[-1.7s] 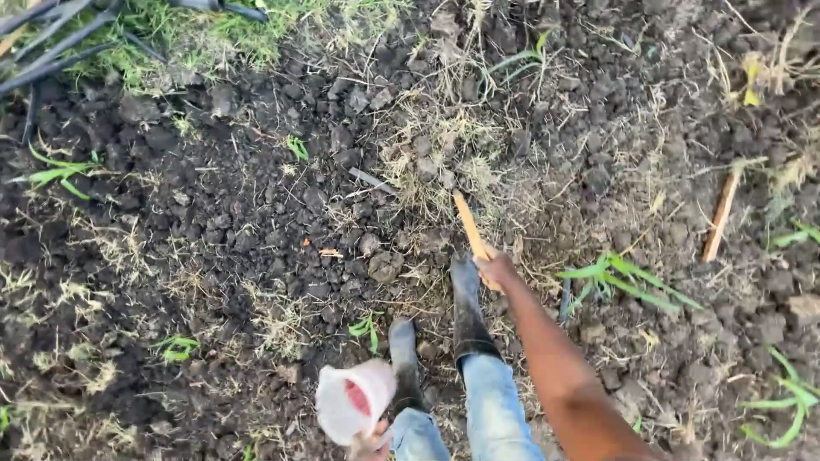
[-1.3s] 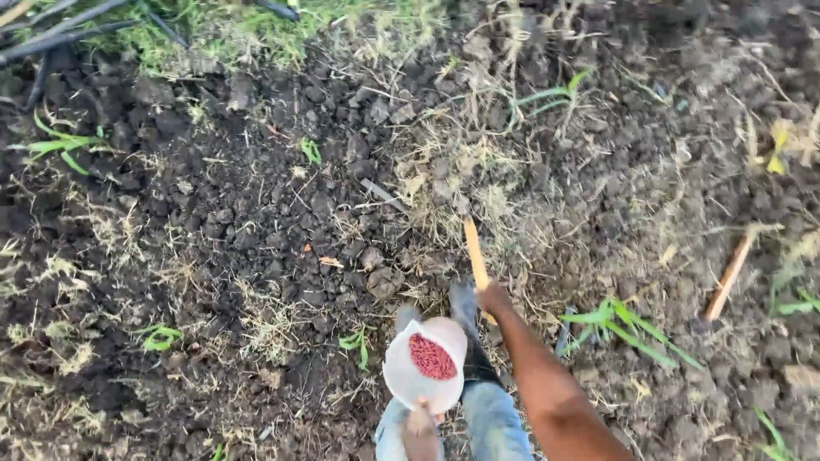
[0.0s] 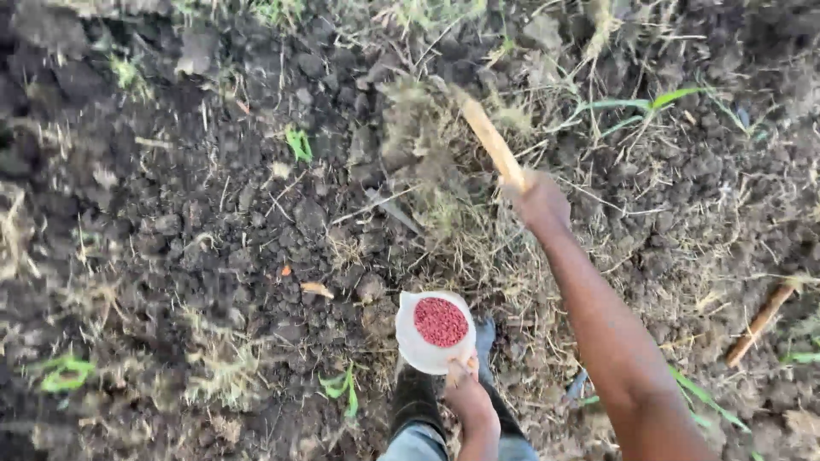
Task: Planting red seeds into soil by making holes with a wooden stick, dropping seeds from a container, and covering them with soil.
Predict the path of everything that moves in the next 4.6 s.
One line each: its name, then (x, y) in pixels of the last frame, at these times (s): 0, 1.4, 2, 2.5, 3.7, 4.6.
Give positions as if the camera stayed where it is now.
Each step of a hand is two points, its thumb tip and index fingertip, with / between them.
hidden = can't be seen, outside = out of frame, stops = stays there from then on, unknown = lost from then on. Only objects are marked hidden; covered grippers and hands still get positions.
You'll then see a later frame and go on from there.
white plastic jug of red seeds: (436, 330) (370, 270) (320, 305) (270, 322) (384, 246) (360, 257)
pointed wooden stick: (497, 151) (603, 240) (603, 240) (603, 240) (595, 236) (504, 276)
clump of dry grass: (464, 211) (464, 211) (441, 208) (413, 214) (323, 225) (323, 225)
left hand: (454, 358)/(455, 352) (363, 309)/(385, 333) (326, 327)/(351, 331) (305, 361)/(310, 352) (376, 280)/(377, 273) (342, 279)/(343, 295)
right hand: (501, 179)/(512, 186) (519, 206)/(523, 184) (440, 280)/(465, 272) (433, 285)/(442, 264) (539, 296)/(545, 280) (515, 295)/(511, 286)

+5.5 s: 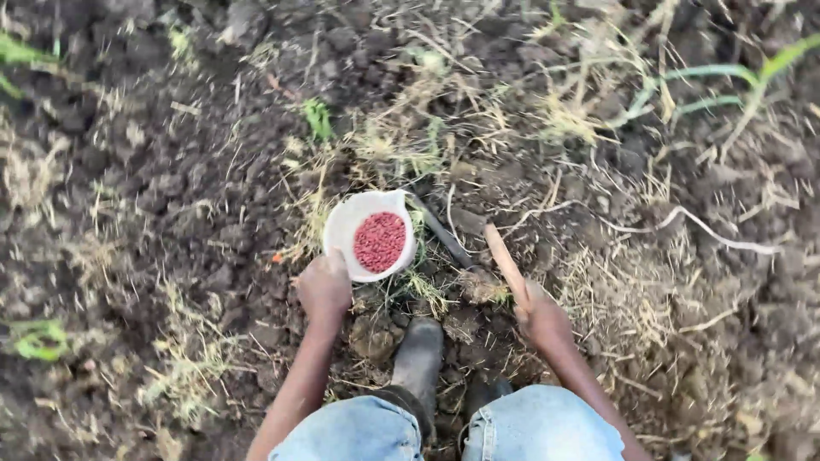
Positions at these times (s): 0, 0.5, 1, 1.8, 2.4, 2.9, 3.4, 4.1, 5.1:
white plastic jug of red seeds: (370, 234) (371, 238) (370, 248) (361, 237) (371, 235) (373, 244) (366, 247) stops
pointed wooden stick: (515, 279) (616, 324) (589, 334) (545, 314) (539, 312) (541, 284) (625, 353) (644, 320) (644, 320)
left hand: (331, 250)/(343, 276) (336, 255)/(348, 265) (335, 263)/(342, 274) (327, 257)/(335, 267) (342, 256)/(351, 278) (339, 257)/(355, 271) (332, 264)/(342, 275) (340, 264)/(351, 285) (338, 270)/(348, 289)
right hand: (519, 311)/(526, 297) (603, 318)/(586, 285) (594, 340)/(600, 341) (546, 334)/(562, 346) (536, 324)/(543, 337) (551, 290)/(553, 288) (640, 376)/(640, 372) (440, 236)/(444, 213) (455, 262)/(466, 225)

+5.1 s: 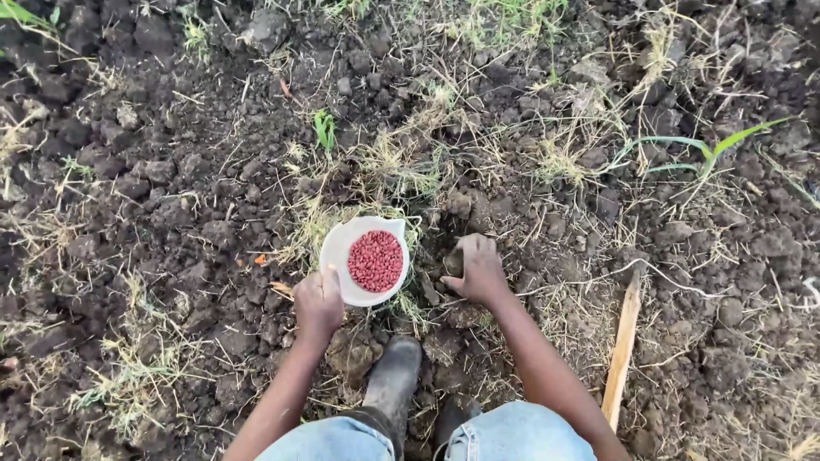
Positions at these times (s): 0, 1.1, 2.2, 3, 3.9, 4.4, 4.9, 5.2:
white plastic jug of red seeds: (365, 260) (380, 258) (399, 266) (393, 265) (391, 267) (384, 264) (382, 268) (377, 261)
small handful of red seeds: hidden hidden (446, 260) (488, 251) hidden hidden hidden hidden
left hand: (340, 276)/(345, 297) (345, 270)/(342, 285) (368, 278)/(364, 295) (363, 276)/(359, 294) (361, 277)/(358, 296) (347, 274)/(351, 297) stops
right hand: (446, 282)/(460, 247) (442, 282)/(441, 264) (461, 249)/(432, 239) (486, 252)/(480, 233) (508, 238)/(490, 220) (480, 266)/(515, 244) (456, 272)/(464, 249) (455, 228)/(456, 194)

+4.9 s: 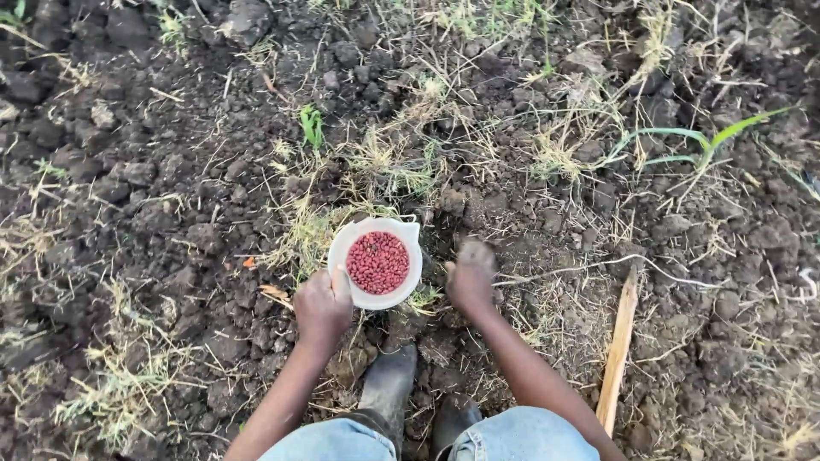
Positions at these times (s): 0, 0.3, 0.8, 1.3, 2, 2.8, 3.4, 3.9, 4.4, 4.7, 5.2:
white plastic jug of red seeds: (375, 262) (370, 255) (363, 262) (367, 260) (368, 256) (372, 260) (349, 263) (353, 230) (358, 194) (493, 169) (532, 178)
pointed wooden stick: (618, 351) (618, 351) (618, 351) (618, 351) (618, 351) (618, 351) (618, 351) (643, 363) (684, 423) (741, 457) (725, 419)
dark soil clod: hidden hidden (458, 272) (478, 258) hidden hidden hidden hidden hidden hidden hidden
left hand: (343, 272)/(345, 294) (339, 268)/(339, 291) (328, 277)/(335, 291) (337, 272)/(334, 294) (337, 268)/(339, 290) (339, 273)/(342, 293) (312, 276)/(307, 289) unknown
right hand: (451, 263)/(459, 239) (449, 218)/(449, 183) (444, 281)/(458, 253) (453, 262)/(475, 246) (456, 251)/(460, 247) (481, 248)/(480, 223) (434, 270)/(439, 252) (586, 384)/(612, 380) (612, 407)/(615, 401) outside/(692, 430) (664, 424)/(662, 382)

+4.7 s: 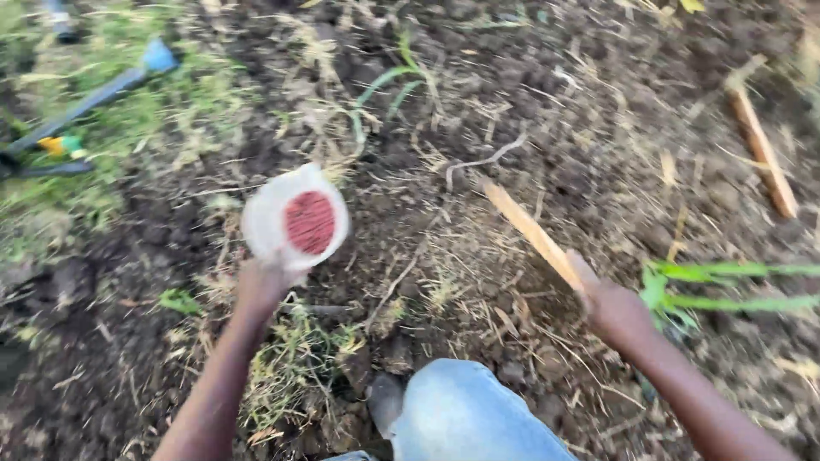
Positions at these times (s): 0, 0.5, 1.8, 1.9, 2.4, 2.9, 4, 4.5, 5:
white plastic jug of red seeds: (296, 220) (335, 195) (349, 197) (350, 201) (349, 195) (345, 198) (345, 199) (346, 193) (350, 202)
pointed wooden stick: (557, 259) (553, 247) (530, 242) (520, 257) (502, 272) (591, 267) (540, 249) (510, 270) (554, 237)
left hand: (282, 258)/(283, 269) (319, 231)/(326, 241) (333, 219)/(332, 232) (332, 221)/(333, 231) (329, 217)/(331, 225) (326, 219)/(327, 233) (334, 217)/(329, 233) (333, 226)/(330, 234) (326, 218)/(336, 235)
right hand: (589, 301)/(569, 253) (554, 267)/(534, 239) (514, 242)/(529, 266) (508, 251)/(509, 247) (506, 269)/(511, 279) (564, 261)/(574, 272) (517, 261)/(528, 266) (494, 286)/(503, 289) (550, 253)/(555, 251)

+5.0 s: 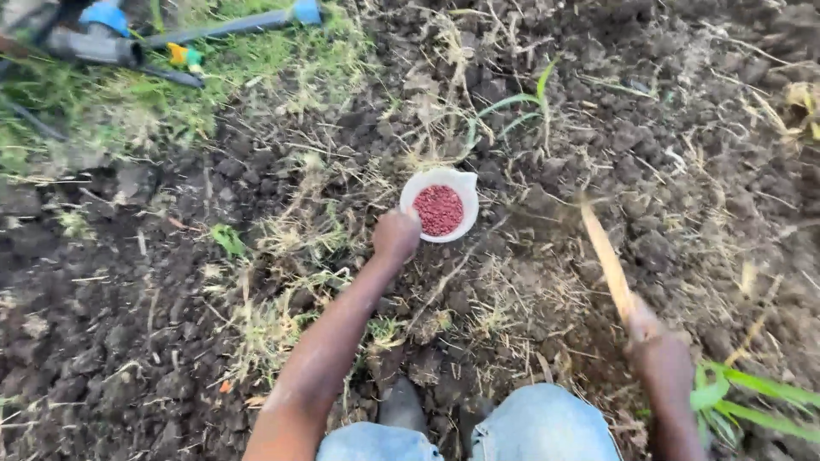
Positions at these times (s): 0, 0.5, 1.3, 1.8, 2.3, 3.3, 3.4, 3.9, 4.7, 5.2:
white plastic jug of red seeds: (439, 205) (429, 198) (431, 200) (428, 201) (428, 201) (413, 207) (414, 205) (415, 209) (426, 202) (427, 203)
pointed wooden stick: (625, 307) (570, 310) (612, 291) stops
left hand: (412, 212)/(413, 232) (417, 218)/(403, 231) (415, 210)/(403, 231) (415, 211)/(403, 232) (406, 214)/(397, 234) (388, 217)/(379, 230) (388, 220)/(381, 230) (391, 228)/(386, 233) (406, 216)/(398, 233) (406, 215)/(397, 231)
right hand: (625, 321)/(627, 321) (566, 314)/(563, 323) (514, 250)/(516, 241) (503, 276)/(506, 283) (500, 266)/(506, 273) (503, 261)/(501, 233) (505, 259)/(501, 230) (499, 262)/(499, 247) (491, 260)/(496, 245) (487, 245)/(499, 237)

